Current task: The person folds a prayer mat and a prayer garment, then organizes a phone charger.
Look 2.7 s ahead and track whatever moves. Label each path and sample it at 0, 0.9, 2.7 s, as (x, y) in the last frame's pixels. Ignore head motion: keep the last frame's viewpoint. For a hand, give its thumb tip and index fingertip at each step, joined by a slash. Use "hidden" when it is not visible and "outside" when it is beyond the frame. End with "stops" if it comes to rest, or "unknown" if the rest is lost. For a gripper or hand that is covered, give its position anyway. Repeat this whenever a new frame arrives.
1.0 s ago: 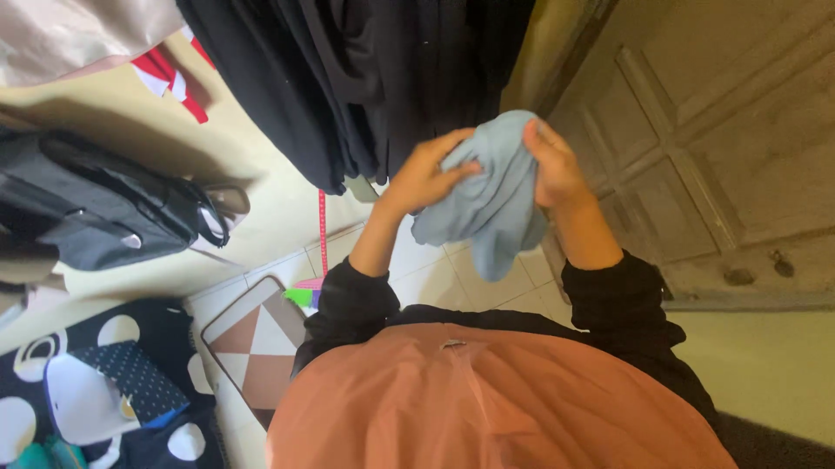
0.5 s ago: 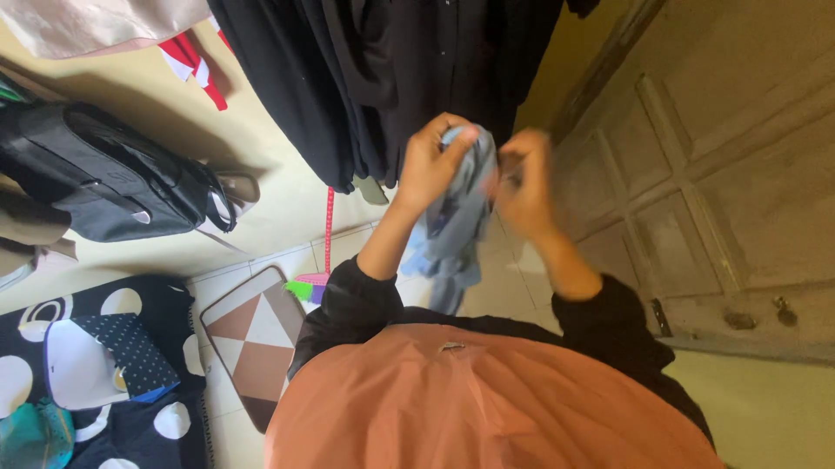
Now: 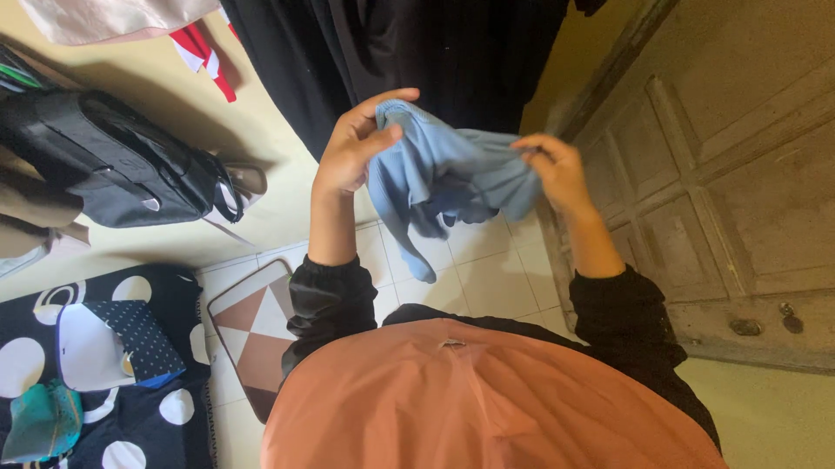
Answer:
light blue cloth: (446, 176) (430, 184) hidden
left hand: (401, 126)/(413, 101) (439, 101)/(435, 88) outside
right hand: (519, 159)/(510, 148) (456, 155)/(464, 148) unknown

